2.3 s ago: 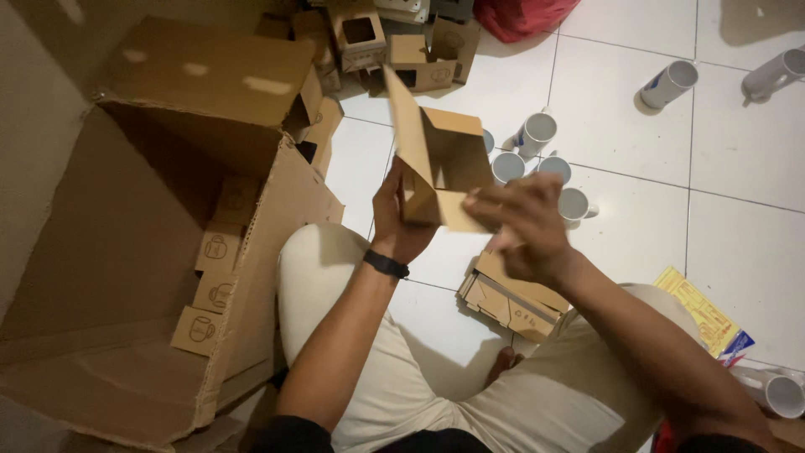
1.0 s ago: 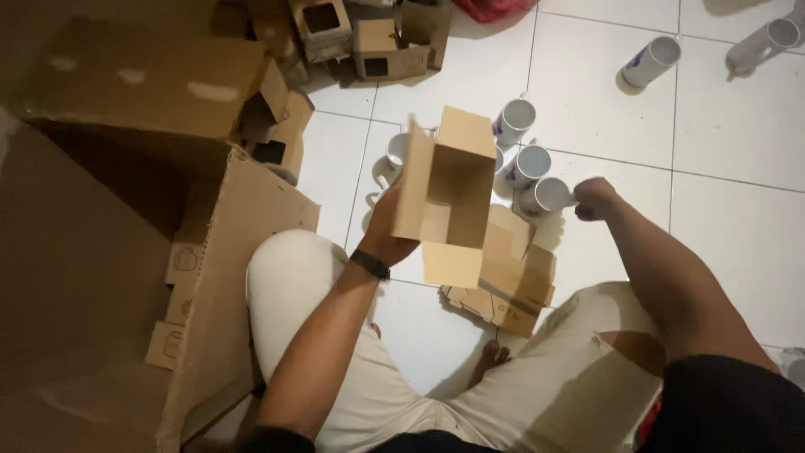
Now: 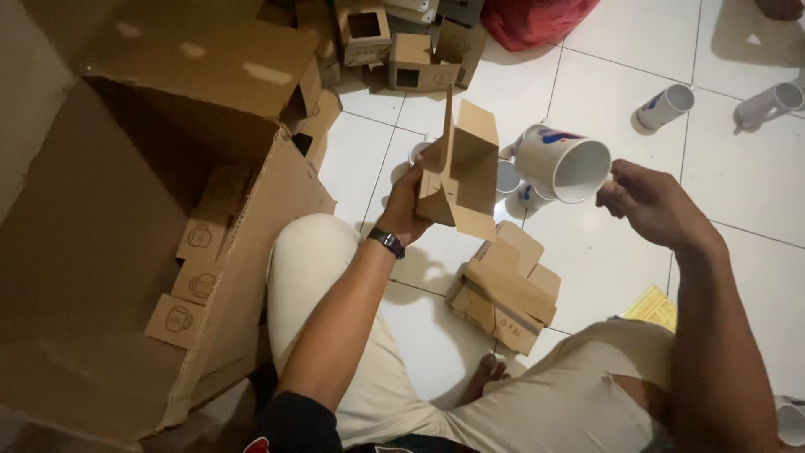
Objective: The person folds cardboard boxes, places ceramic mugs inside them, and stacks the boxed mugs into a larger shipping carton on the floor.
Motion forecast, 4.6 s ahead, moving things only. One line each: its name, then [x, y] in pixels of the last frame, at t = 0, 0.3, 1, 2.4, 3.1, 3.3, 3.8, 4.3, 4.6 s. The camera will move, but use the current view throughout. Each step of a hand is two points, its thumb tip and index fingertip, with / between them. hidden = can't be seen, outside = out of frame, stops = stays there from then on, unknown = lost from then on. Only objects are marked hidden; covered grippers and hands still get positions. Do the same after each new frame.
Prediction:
small brown cardboard mug box: [459, 174] [480, 202] [471, 195] [485, 193] [461, 178] [464, 179] [458, 180] stops
white ceramic mug with blue logo: [563, 166] [501, 211] [472, 210] hidden hidden hidden hidden hidden hidden
left hand: [427, 165]/[445, 164] [452, 186]/[466, 193] [470, 185]/[497, 202] [470, 202]/[456, 156] [465, 200]/[412, 139] [467, 200]/[408, 140] [432, 188]/[417, 139] [438, 203]/[410, 141] [431, 200]/[407, 142]
right hand: [602, 190]/[604, 209] [547, 218]/[541, 214] [565, 167]/[573, 139] [485, 212]/[488, 179] [495, 187]/[505, 162] [502, 184]/[508, 155] [498, 189]/[504, 160] [487, 185]/[515, 147] [489, 187]/[496, 153]

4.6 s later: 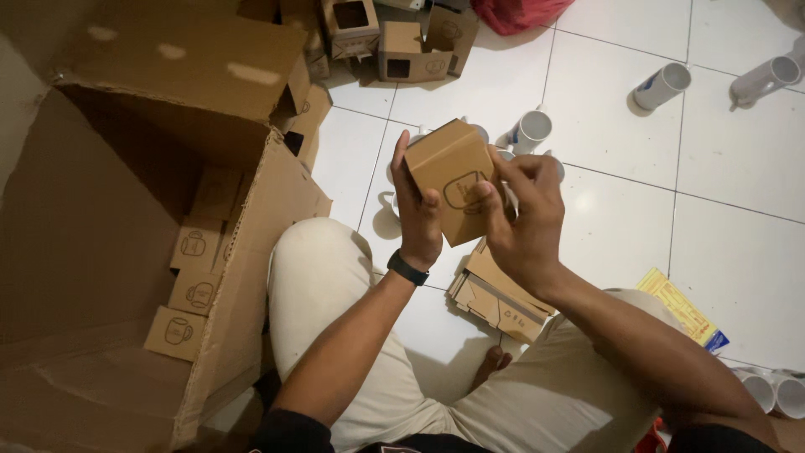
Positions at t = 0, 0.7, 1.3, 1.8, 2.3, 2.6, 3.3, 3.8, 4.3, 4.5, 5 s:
small brown cardboard mug box: [454, 180] [454, 179] [465, 196] [471, 196] [472, 199] [454, 184] [452, 188] [465, 193] [451, 187] [445, 183] [478, 186]
left hand: [430, 205]/[401, 143] [435, 207]/[400, 142] [426, 195]/[419, 139] [444, 188]/[450, 147] [447, 195]/[437, 140] [442, 205]/[402, 142] [440, 202]/[418, 152] [443, 195]/[434, 148] [423, 189]/[419, 147] [409, 178]/[419, 146] [458, 199]/[464, 144]
right hand: [489, 189]/[496, 152] [489, 183]/[497, 166] [487, 196]/[502, 127] [494, 184]/[487, 139] [507, 175]/[495, 135] [495, 180]/[500, 171] [486, 185]/[491, 187] [497, 169]/[492, 147] [477, 180]/[482, 135] [473, 188]/[475, 140] [481, 216]/[478, 170]

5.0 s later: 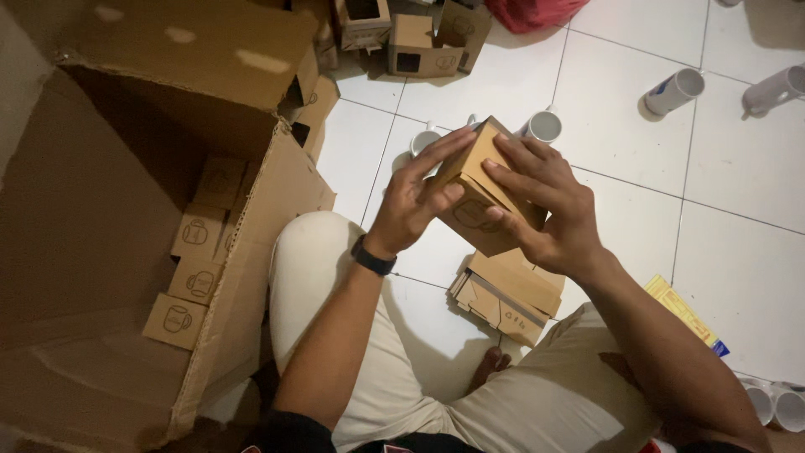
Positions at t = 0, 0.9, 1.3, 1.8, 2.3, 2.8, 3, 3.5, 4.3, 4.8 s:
small brown cardboard mug box: [488, 186] [487, 184] [484, 183] [464, 209] [451, 210] [385, 185] [363, 193] [132, 170] [196, 167] [200, 159]
left hand: [467, 199]/[475, 142] [471, 202]/[481, 168] [465, 194]/[474, 172] [453, 193]/[457, 157] [443, 221]/[441, 164] [371, 228]/[334, 194] [341, 236]/[311, 204] [175, 186]/[40, 125] [215, 196]/[209, 188] [209, 196]/[220, 184]
right hand: [489, 217]/[489, 170] [487, 216]/[473, 181] [478, 222]/[462, 183] [474, 234]/[477, 189] [455, 244]/[458, 187] [392, 229]/[411, 208] [372, 239]/[382, 218] [393, 228]/[399, 204] [436, 230]/[421, 193] [432, 232]/[417, 203]

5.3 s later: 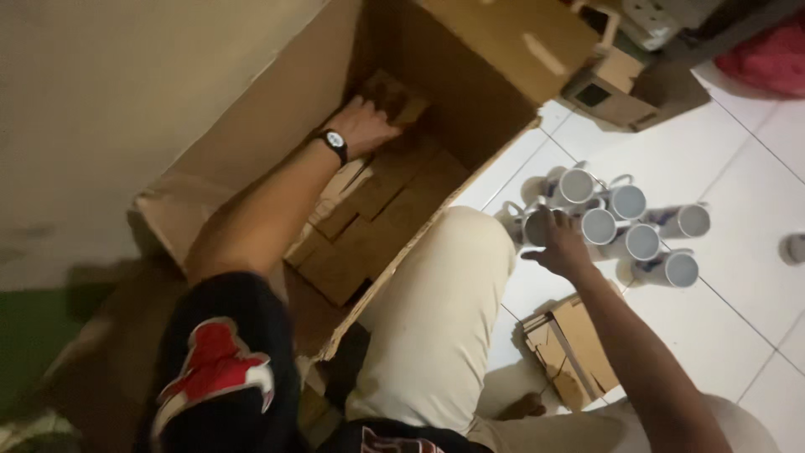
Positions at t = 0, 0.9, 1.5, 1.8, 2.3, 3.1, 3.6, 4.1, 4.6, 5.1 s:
small brown cardboard mug box: hidden hidden [577, 136] [679, 238] [651, 160] [674, 169] [635, 140] [656, 144] [715, 187] [736, 241]
small brown cardboard mug box with window: hidden hidden hidden hidden hidden [525, 106] [570, 263] [534, 308] stops
left hand: [386, 143]/[390, 141] [460, 201]/[503, 131] [594, 160]/[594, 108] [680, 143]/[662, 165] [622, 101]/[621, 129] [634, 113]/[613, 100] [588, 87]/[603, 109] [624, 103]/[633, 120] [666, 151]/[673, 178] [704, 171]/[719, 205]
right hand: [523, 264]/[542, 207] [534, 44]/[517, 26] [618, 144]/[609, 117] [699, 219]/[700, 194] [687, 132]/[688, 118] [515, 119]/[517, 118] [593, 273]/[594, 272] [572, 315]/[567, 306] [747, 296]/[737, 284] [804, 313]/[801, 302]

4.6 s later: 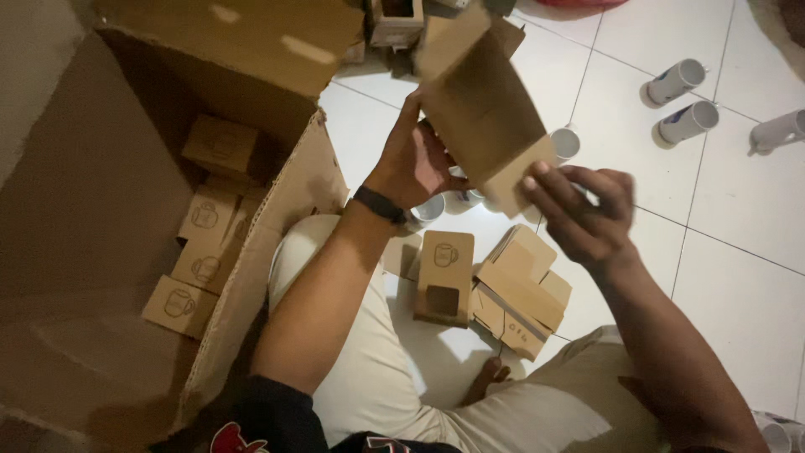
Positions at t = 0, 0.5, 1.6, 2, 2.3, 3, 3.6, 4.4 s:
small brown cardboard mug box: [484, 111] [517, 151] [520, 199] [534, 178] [510, 143] [518, 135] [519, 130] [546, 176]
white ceramic mug with blue logo: [560, 193] [560, 193] [560, 193] [560, 193] [560, 193] [554, 196] [596, 181] [544, 186]
left hand: [427, 95]/[469, 115] [461, 100]/[503, 124] [491, 137]/[547, 162] [517, 161]/[526, 141] [471, 123]/[486, 124] [475, 122]/[504, 132] [468, 114]/[493, 129] [507, 144]/[532, 176]
right hand: [543, 196]/[530, 189] [585, 192]/[576, 184] [538, 264]/[499, 205] [576, 205]/[565, 168] [619, 127]/[615, 123] [579, 195]/[573, 200] [619, 198]/[616, 198] [594, 195]/[588, 188]

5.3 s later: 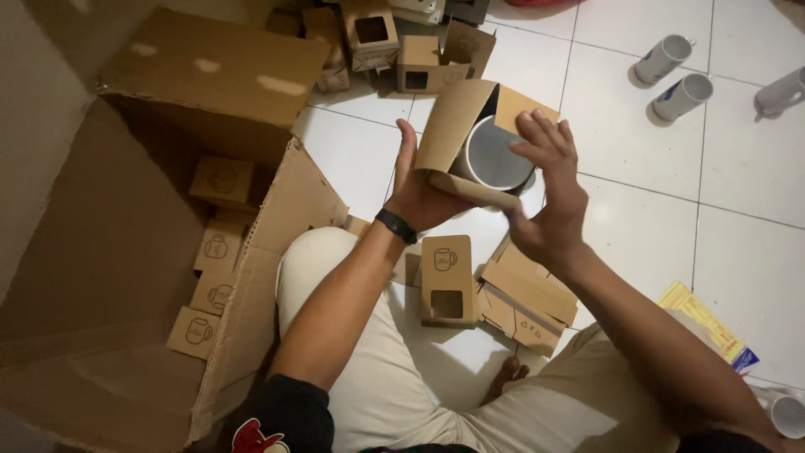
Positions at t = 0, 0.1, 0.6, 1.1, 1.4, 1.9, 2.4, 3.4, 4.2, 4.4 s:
small brown cardboard mug box: [484, 145] [483, 144] [483, 148] [504, 148] [502, 149] [494, 150] [475, 155] [470, 158] [455, 145] [453, 145]
left hand: [398, 127]/[480, 138] [400, 126]/[481, 135] [418, 121]/[490, 126] [468, 148]/[480, 120] [471, 161]/[467, 121] [478, 171]/[469, 114] [461, 157]/[443, 111] [434, 162]/[427, 119] [429, 151]/[405, 117] [438, 149]/[404, 108]
right hand: [483, 218]/[508, 152] [512, 185]/[516, 151] [533, 151]/[532, 116] [547, 162]/[530, 127] [510, 167]/[505, 142] [552, 165]/[547, 106] [517, 163]/[524, 120] [501, 162]/[504, 145] [497, 164]/[504, 149] [498, 170]/[505, 153]

